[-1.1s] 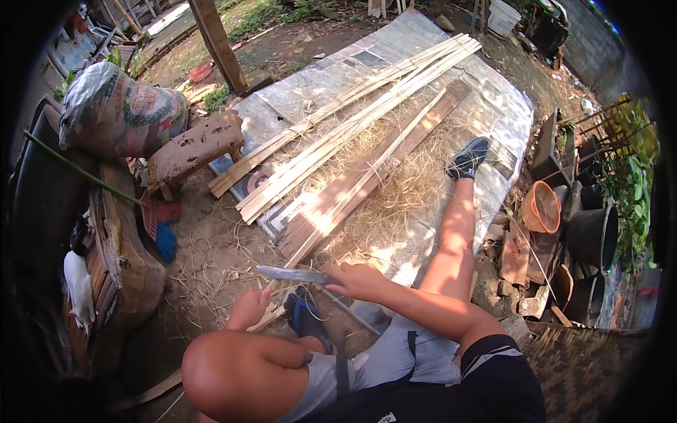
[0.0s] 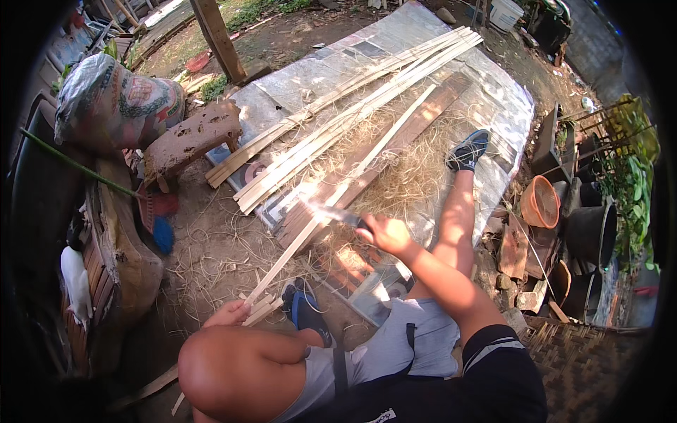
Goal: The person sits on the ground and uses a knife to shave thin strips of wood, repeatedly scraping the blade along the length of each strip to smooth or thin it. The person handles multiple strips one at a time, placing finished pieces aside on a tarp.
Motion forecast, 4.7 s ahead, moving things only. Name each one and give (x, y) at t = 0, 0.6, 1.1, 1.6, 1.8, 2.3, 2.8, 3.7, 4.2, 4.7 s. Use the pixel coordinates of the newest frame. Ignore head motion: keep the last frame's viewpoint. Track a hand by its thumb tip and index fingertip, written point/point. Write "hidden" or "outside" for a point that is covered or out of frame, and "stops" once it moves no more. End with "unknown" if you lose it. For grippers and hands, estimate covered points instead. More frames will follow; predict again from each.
knife with black handle: (338, 216) (371, 182) (336, 213) (352, 192) (333, 203) (335, 218) (307, 246) (318, 232) (339, 206) (339, 201)
long thin pale wood strip: (317, 219) (323, 216) (320, 217) (321, 213) (319, 212) (317, 220) (315, 221) (306, 230) (302, 232) (294, 238)
left hand: (249, 303)/(248, 315) (255, 297)/(254, 306) (255, 286)/(249, 292) (254, 289)/(251, 296) (253, 286)/(251, 299) (238, 302)/(241, 318) (271, 273)/(262, 279) (255, 289)/(251, 299) (253, 290)/(253, 304) (251, 293)/(247, 299)
right hand: (368, 223)/(376, 213) (375, 214)/(386, 210) (361, 235)/(371, 228) (365, 215)/(375, 205) (352, 229)/(361, 221) (363, 230)/(370, 220) (342, 254)/(349, 238) (338, 254)/(344, 240) (348, 231)/(358, 219) (351, 228)/(360, 219)

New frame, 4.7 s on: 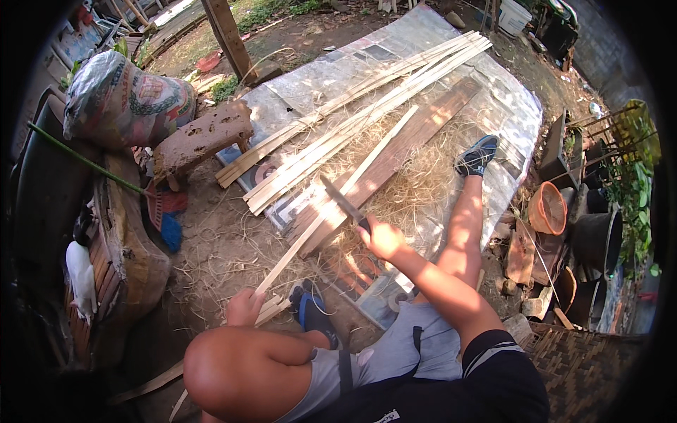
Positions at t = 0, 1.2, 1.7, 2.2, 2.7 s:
knife with black handle: (346, 205) (391, 177) (361, 203) (366, 192) (406, 176)
long thin pale wood strip: (300, 241) (301, 245) (289, 260) (277, 266) (286, 265)
left hand: (257, 296)/(253, 301) (241, 312)/(238, 318) (245, 323)/(246, 330) (241, 303)/(244, 309) (277, 273)/(276, 284)
right hand: (357, 232)/(366, 223) (393, 199)/(404, 197) (367, 231)/(378, 226) (379, 214)/(386, 210) (396, 205)/(406, 203)

